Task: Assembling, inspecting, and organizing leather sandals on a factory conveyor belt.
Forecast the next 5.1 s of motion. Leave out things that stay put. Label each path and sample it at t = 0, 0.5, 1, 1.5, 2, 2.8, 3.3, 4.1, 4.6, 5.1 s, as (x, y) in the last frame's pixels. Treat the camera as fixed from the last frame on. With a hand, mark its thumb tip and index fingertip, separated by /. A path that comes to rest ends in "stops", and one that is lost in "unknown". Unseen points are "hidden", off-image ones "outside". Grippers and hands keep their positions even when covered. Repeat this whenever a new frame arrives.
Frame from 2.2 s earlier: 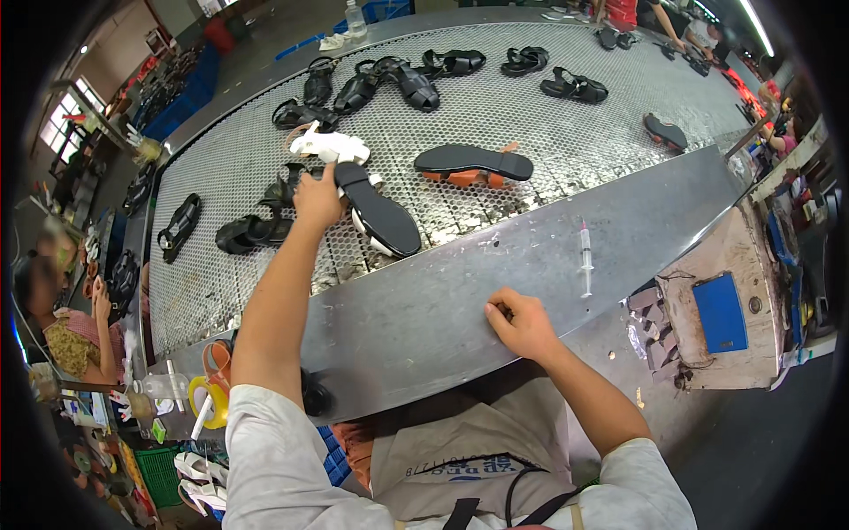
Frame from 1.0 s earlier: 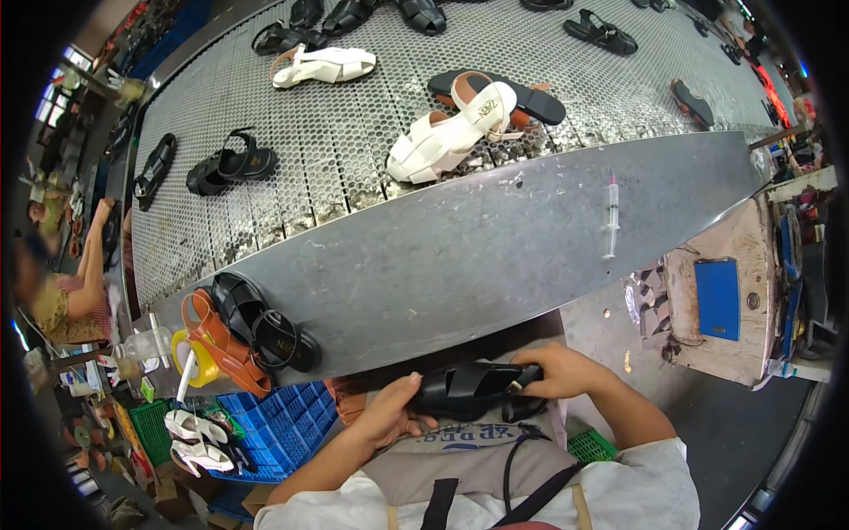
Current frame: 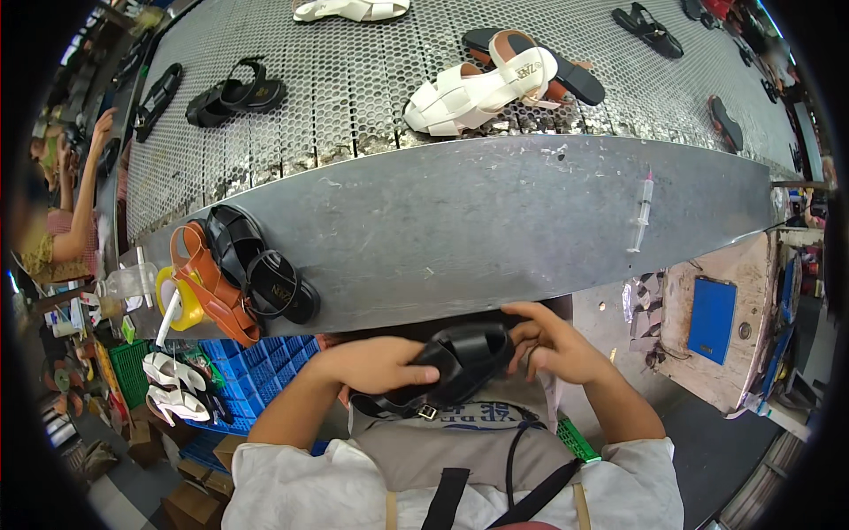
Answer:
black woven sandal: (435, 370) (441, 362) (380, 267) (163, 94) stops
white woven sandal: (480, 87) (480, 87) (480, 87) (496, 84) (466, 334) (303, 301) (300, 318) (145, 125) stops
white woven sandal: (350, 9) (350, 9) (350, 9) (350, 9) (350, 9) (350, 9) (350, 9) (350, 9) (350, 9) (331, 87)
orange sandal with black sole: (547, 66) (547, 66) (547, 66) (547, 66) hidden hidden hidden (163, 181) (147, 154) (147, 154)
left hand: (444, 361)/(445, 355) (455, 350)/(442, 356) (382, 266)/(412, 276) (447, 110)/(410, 76) (453, 312)/(452, 284) (327, 303)/(344, 303) (324, 308)/(336, 301) (276, 169)/(270, 125) (216, 108)/(202, 102) (349, 109)/(343, 73)
right hand: (527, 353)/(508, 312) (489, 331)/(495, 328) (526, 304)/(530, 304) (526, 270)/(528, 266) (469, 336)/(486, 303) (337, 310)/(365, 311) (340, 316)/(362, 307) (271, 180)/(268, 142) (366, 182)/(364, 149) (366, 183)/(398, 124)

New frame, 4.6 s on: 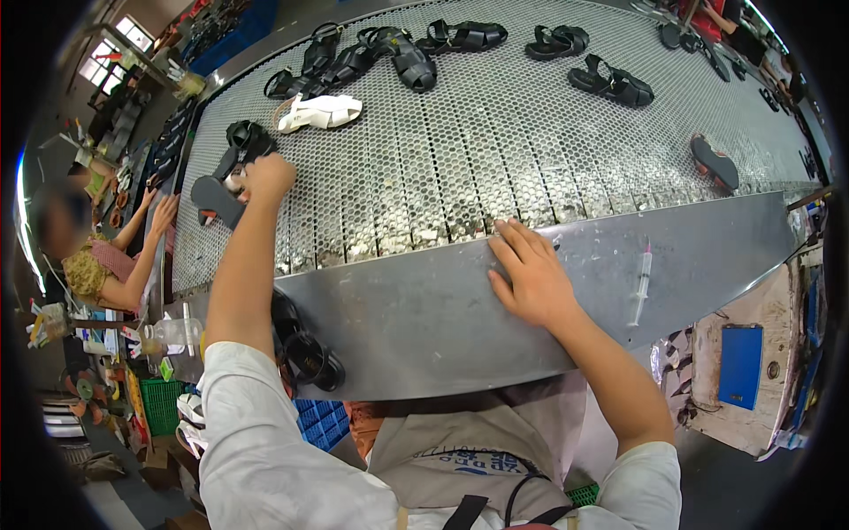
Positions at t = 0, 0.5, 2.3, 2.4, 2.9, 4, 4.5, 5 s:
white woven sandal: (318, 113) (475, 174) (444, 405) (428, 411) (373, 366) (199, 179) stops
black woven sandal: (295, 85) (295, 85) hidden hidden hidden (238, 104) (338, 142) (408, 319)
black woven sandal: (320, 50) (320, 50) (320, 50) (320, 50) (320, 50) (320, 50) (404, 117) (333, 188)
black woven sandal: (350, 62) (350, 62) hidden hidden hidden (293, 81) (452, 139) (436, 245)
black woven sandal: (406, 58) (406, 58) (406, 58) (406, 58) (406, 58) (406, 58) (516, 146) (570, 175)
left hand: (294, 170)/(275, 160) (486, 198)/(471, 158) (431, 400)/(447, 402) (386, 404)/(430, 396) (347, 353)/(371, 334) (277, 83)/(264, 75) (399, 166)/(392, 142) (331, 293)/(343, 297)
right hand: (496, 272)/(496, 239) (505, 274)/(536, 218) (499, 392)/(509, 385) (501, 378)/(504, 380) (485, 411)/(483, 401) (552, 374)/(552, 369) (532, 365)/(538, 362) (446, 356)/(476, 301)

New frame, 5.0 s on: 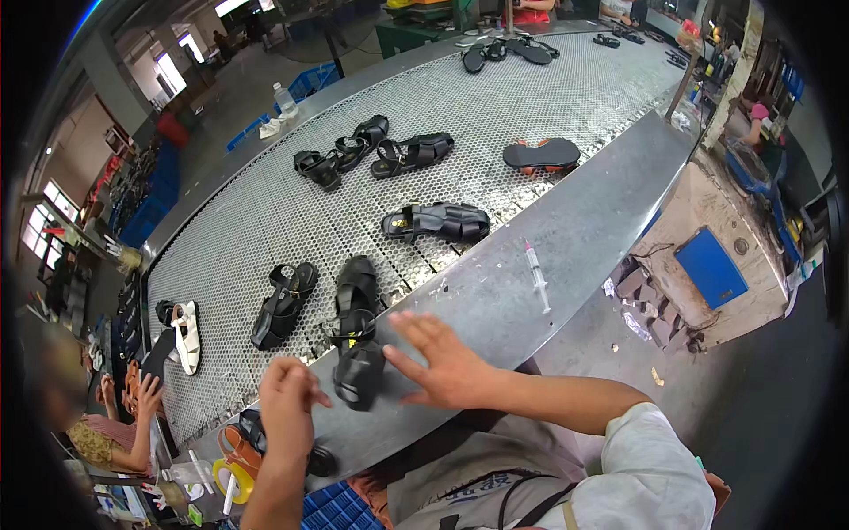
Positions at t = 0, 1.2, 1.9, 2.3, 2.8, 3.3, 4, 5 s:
black woven sandal: (358, 371) (469, 435) (419, 426) (460, 455) (461, 443) (470, 442) (495, 434) (230, 294)
left hand: (301, 371)/(309, 371) (423, 444)/(426, 437) (401, 429)/(431, 414) (458, 447)/(459, 453) (449, 429)/(458, 435) (455, 425)/(462, 431) (489, 425)/(480, 441) (253, 268)/(269, 282)
right hand: (406, 391)/(389, 337) (489, 400)/(491, 393) (484, 449)/(484, 440) (506, 363)/(500, 346) (534, 240)/(547, 234) (557, 114)/(559, 84) (508, 409)/(520, 410) (390, 339)/(368, 306)

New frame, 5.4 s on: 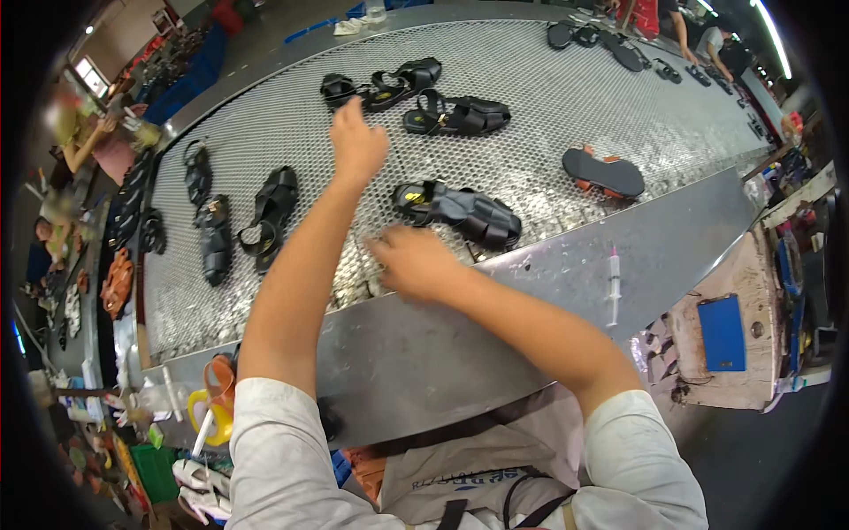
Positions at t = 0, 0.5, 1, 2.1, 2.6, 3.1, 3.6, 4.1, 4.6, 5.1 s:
black woven sandal: (341, 91) (330, 108) (426, 315) (472, 426) (430, 365) (454, 422) (471, 429) (489, 437) (436, 268) (309, 160)
left hand: (376, 126)/(355, 97) (354, 136)/(339, 126) (418, 360)/(408, 347) (427, 422)/(425, 416) (393, 365)/(421, 349) (434, 421)/(421, 417) (422, 439)/(421, 428) (440, 448)/(442, 443) (341, 318)/(352, 313) (321, 118)/(303, 91)
right hand: (389, 274)/(374, 242) (457, 230)/(466, 227) (406, 320)/(401, 301) (487, 412)/(492, 402) (447, 381)/(448, 349) (465, 399)/(468, 388) (496, 418)/(493, 419) (518, 419)/(523, 418) (543, 318)/(552, 300) (503, 320)/(508, 318)

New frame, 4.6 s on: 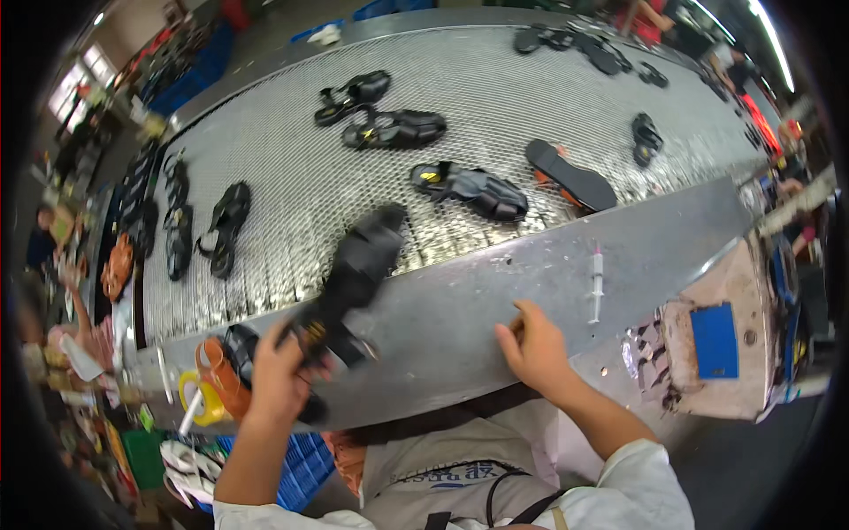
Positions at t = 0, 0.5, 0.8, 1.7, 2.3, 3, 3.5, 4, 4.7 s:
black woven sandal: (345, 285) (244, 198) stops
black woven sandal: (352, 97) (352, 97) (311, 104) (414, 197) (455, 419) (480, 417) (425, 381) (467, 420) (476, 420)
black woven sandal: (394, 129) (394, 129) (346, 139) (456, 129) stops
left hand: (297, 327)/(311, 323) (293, 142)/(276, 117) (279, 156)/(274, 129) (363, 203)/(342, 218) (363, 406)/(398, 407) (431, 402)/(431, 399) (365, 372)/(420, 355) (410, 425)/(430, 429) (424, 427)/(428, 426)
right hand: (502, 328)/(512, 310) (463, 330)/(467, 328) (464, 335)/(471, 334) (438, 287)/(439, 289) (478, 413)/(459, 396) (486, 390)/(501, 384) (443, 408)/(440, 400) (490, 393)/(492, 397) (510, 386)/(516, 390)

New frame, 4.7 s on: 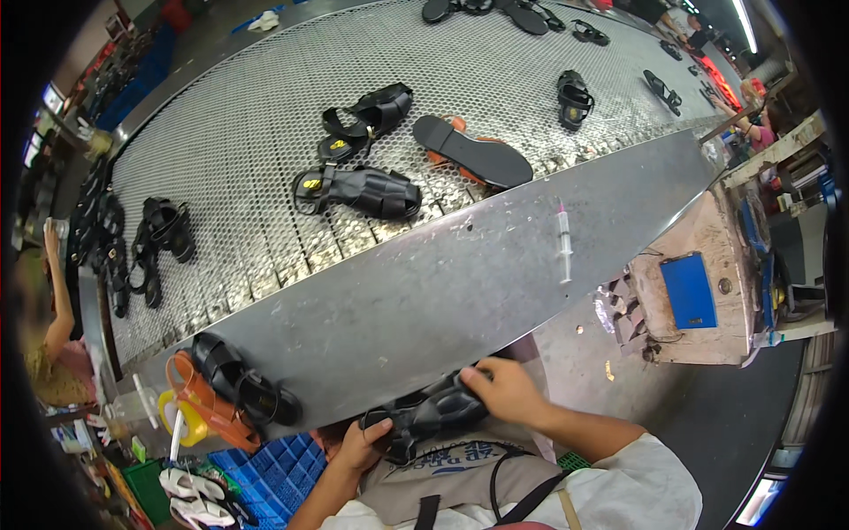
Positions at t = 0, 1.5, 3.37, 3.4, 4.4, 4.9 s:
black woven sandal: (358, 192) (435, 260) (352, 410) (352, 408) (325, 405) (267, 371)
black woven sandal: (424, 415) (150, 234) stops
left hand: (385, 417)/(391, 415) (459, 376)/(470, 338) (336, 391)/(353, 396) (336, 389)/(352, 392) (310, 414)/(315, 397) (244, 384)/(242, 370)
right hand: (465, 374)/(474, 377) (417, 279)/(411, 265) (351, 394)/(369, 395) (350, 392)/(368, 392) (348, 389)/(361, 382) (366, 355)/(375, 351)

